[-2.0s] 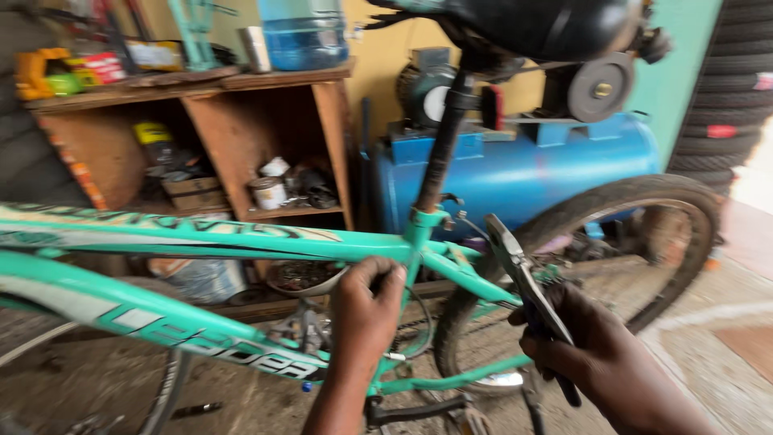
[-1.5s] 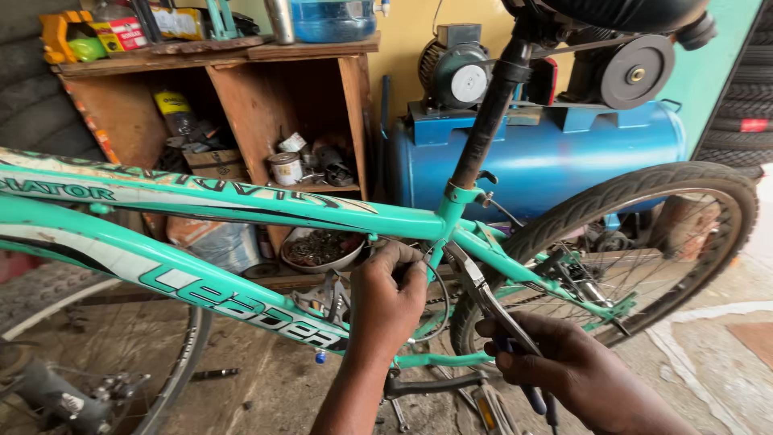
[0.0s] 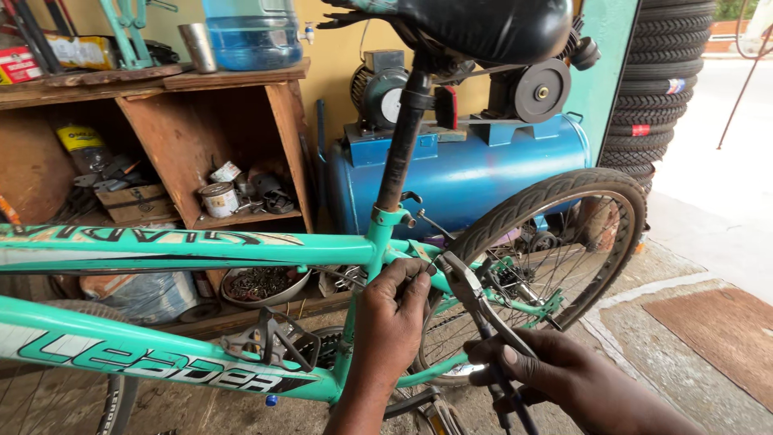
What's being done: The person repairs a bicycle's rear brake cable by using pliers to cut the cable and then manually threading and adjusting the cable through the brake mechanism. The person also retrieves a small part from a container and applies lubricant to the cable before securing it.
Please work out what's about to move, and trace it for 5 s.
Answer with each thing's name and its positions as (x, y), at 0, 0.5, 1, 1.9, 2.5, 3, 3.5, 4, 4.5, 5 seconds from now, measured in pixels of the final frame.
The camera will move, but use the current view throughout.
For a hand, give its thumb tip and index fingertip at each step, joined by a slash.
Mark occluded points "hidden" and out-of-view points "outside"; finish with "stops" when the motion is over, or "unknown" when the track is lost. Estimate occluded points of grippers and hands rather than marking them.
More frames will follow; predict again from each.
pliers with dark blue handles: (483, 317) (493, 315) (492, 303) (492, 314) (521, 287) (628, 264) (644, 309) (628, 316) (625, 311) (641, 306)
black brake cable: (350, 275) (356, 280) (359, 279) (356, 278) (379, 284) (458, 279) (452, 273) (455, 271) (459, 272) (455, 277)
left hand: (426, 278)/(434, 279) (445, 274)/(451, 274) (441, 271)/(450, 279) (440, 267)/(448, 267) (472, 284)/(484, 289) (565, 272)/(569, 267) (555, 259)/(561, 248) (554, 266)/(561, 254) (562, 271)/(569, 253) (562, 257)/(568, 252)
right hand: (507, 357)/(488, 350) (512, 353)/(495, 352) (501, 355)/(486, 346) (504, 352)/(490, 358) (522, 323)/(535, 330) (632, 299)/(607, 299) (641, 348)/(628, 345) (618, 347)/(617, 357) (619, 346)/(630, 364) (637, 342)/(633, 343)

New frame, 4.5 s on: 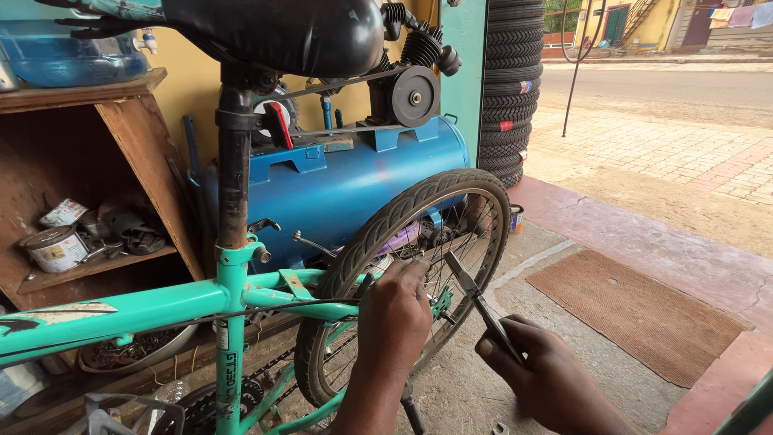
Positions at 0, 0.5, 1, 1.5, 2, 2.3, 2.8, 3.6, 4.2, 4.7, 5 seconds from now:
pliers with dark blue handles: (482, 307) (490, 303) (486, 279) (345, 329) (316, 344) (318, 360) (371, 329) (387, 343) (438, 307) (413, 377) (396, 422)
black brake cable: (314, 302) (305, 312) (269, 321) (85, 367) (62, 374) (101, 376) (137, 360) (142, 364) (260, 339) (223, 338) (238, 338)
left hand: (418, 280)/(424, 259) (412, 267)/(419, 260) (382, 246)/(382, 227) (249, 288)/(277, 271) (227, 298)/(246, 273) (255, 313)/(273, 293) (283, 304)/(296, 264) (297, 308)/(311, 276) (395, 348)/(408, 344) (338, 340)/(338, 328) (345, 357)/(339, 332)
right hand: (479, 345)/(492, 358) (488, 341)/(489, 340) (481, 339)/(471, 314) (376, 377)/(356, 348) (346, 386)/(345, 360) (352, 383)/(355, 348) (396, 356)/(382, 347) (406, 367)/(414, 350) (444, 315)/(433, 319) (469, 346)/(458, 342) (413, 329)/(409, 329)

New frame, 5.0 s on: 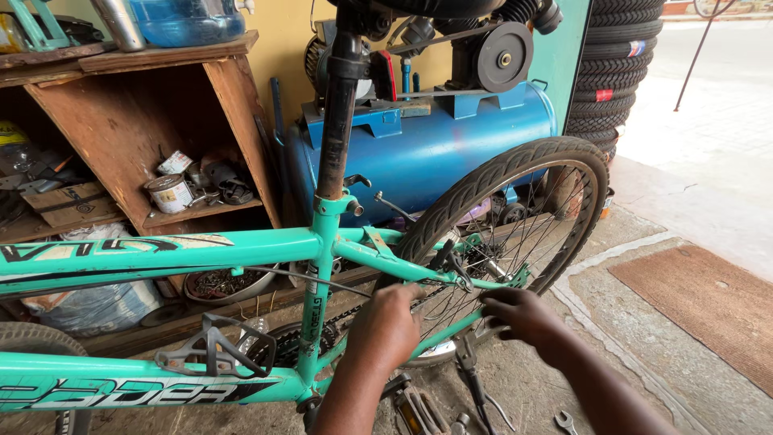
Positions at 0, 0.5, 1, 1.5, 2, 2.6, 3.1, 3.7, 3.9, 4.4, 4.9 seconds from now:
black brake cable: (329, 284) (340, 283) (330, 289) (322, 295) (305, 304) (299, 306) (301, 309) (303, 302) (308, 299) (313, 287) (322, 280)
curved metal brake cable guide tube: hidden (490, 273) (472, 280) (461, 265) (409, 249) (411, 254) (420, 260) (425, 258) (431, 268) (464, 259) (492, 273)
left hand: (425, 316)/(420, 292) (439, 328)/(435, 331) (457, 303)/(445, 311) (455, 298)/(454, 288) (410, 270)/(408, 267) (411, 271)/(408, 278) (419, 283)/(416, 289) (424, 280)/(417, 291) (429, 291)/(427, 284) (448, 286)/(447, 272) (465, 302)/(465, 285)
right hand: (488, 302)/(482, 301) (495, 286)/(483, 281) (469, 289)/(466, 273) (444, 272)/(441, 257) (423, 262)/(426, 259) (428, 261)/(420, 260) (431, 262)/(423, 262) (436, 263)/(427, 261) (441, 266)/(432, 260) (443, 264)/(434, 259) (446, 269)/(438, 260)

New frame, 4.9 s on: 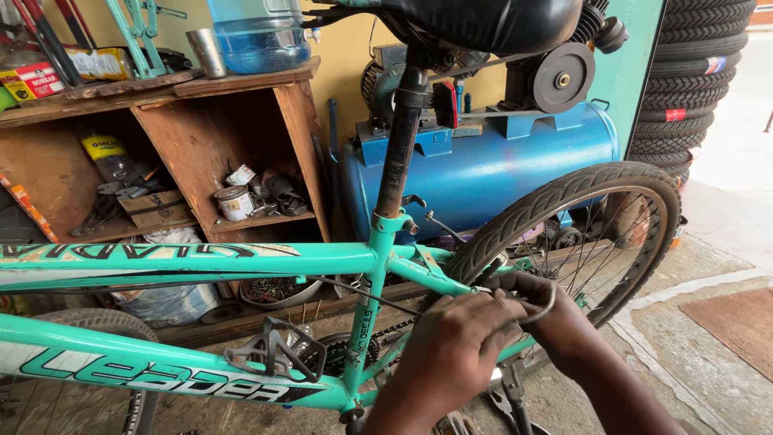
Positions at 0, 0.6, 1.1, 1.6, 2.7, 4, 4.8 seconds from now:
black brake cable: (374, 298) (378, 290) (376, 288) (381, 285) (346, 291) (376, 284) (374, 289)
curved metal brake cable guide tube: (546, 304) (517, 271) (510, 294) (514, 299) hidden (510, 294) (488, 282)
left hand: (518, 333)/(518, 316) (488, 290)/(488, 281) (492, 278)/(491, 272) (499, 286)/(497, 276) (443, 268)/(458, 258) (493, 280)/(491, 298) (487, 280)/(484, 276)
right hand: (495, 296)/(487, 285) (513, 285)/(503, 287) (536, 265)/(530, 267) (518, 282)/(509, 270) outside (517, 285)/(514, 274) (512, 291)/(503, 297)

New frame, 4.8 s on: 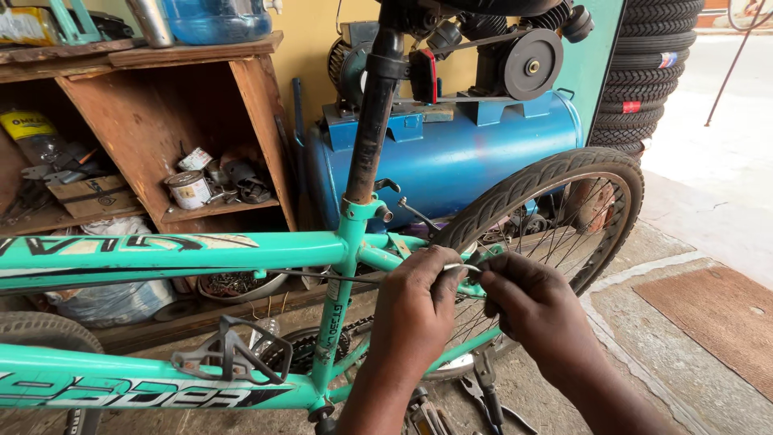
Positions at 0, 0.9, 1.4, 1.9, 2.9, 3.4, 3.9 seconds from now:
black brake cable: (341, 278) (344, 293) (344, 293) (344, 293) hidden hidden hidden
curved metal brake cable guide tube: (461, 267) (283, 344) hidden hidden hidden hidden hidden
left hand: (461, 265)/(458, 261) (254, 328)/(243, 343) (147, 401)/(148, 389) (569, 395)/(554, 370) outside outside outside
right hand: (486, 276)/(477, 282) (329, 341)/(326, 319) (230, 382)/(233, 365) (633, 346)/(624, 339) outside outside outside

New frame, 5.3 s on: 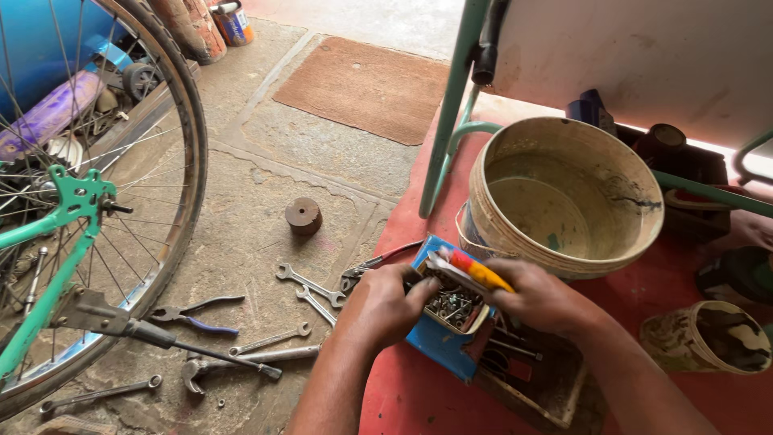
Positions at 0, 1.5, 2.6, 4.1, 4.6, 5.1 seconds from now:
red and yellow tube bunched with small metal tools: (476, 271) (378, 248) (387, 245) (434, 246) (440, 248) (466, 299)
left hand: (435, 285)/(423, 282) (402, 254)/(388, 261) (409, 254)/(391, 255) (462, 260)/(458, 271) (468, 261)/(468, 265) (448, 283)/(444, 278)
right hand: (486, 299)/(472, 278) (464, 289)/(434, 282) (444, 288)/(435, 277) (478, 273)/(470, 258) (495, 269)/(492, 256) (503, 275)/(499, 267)

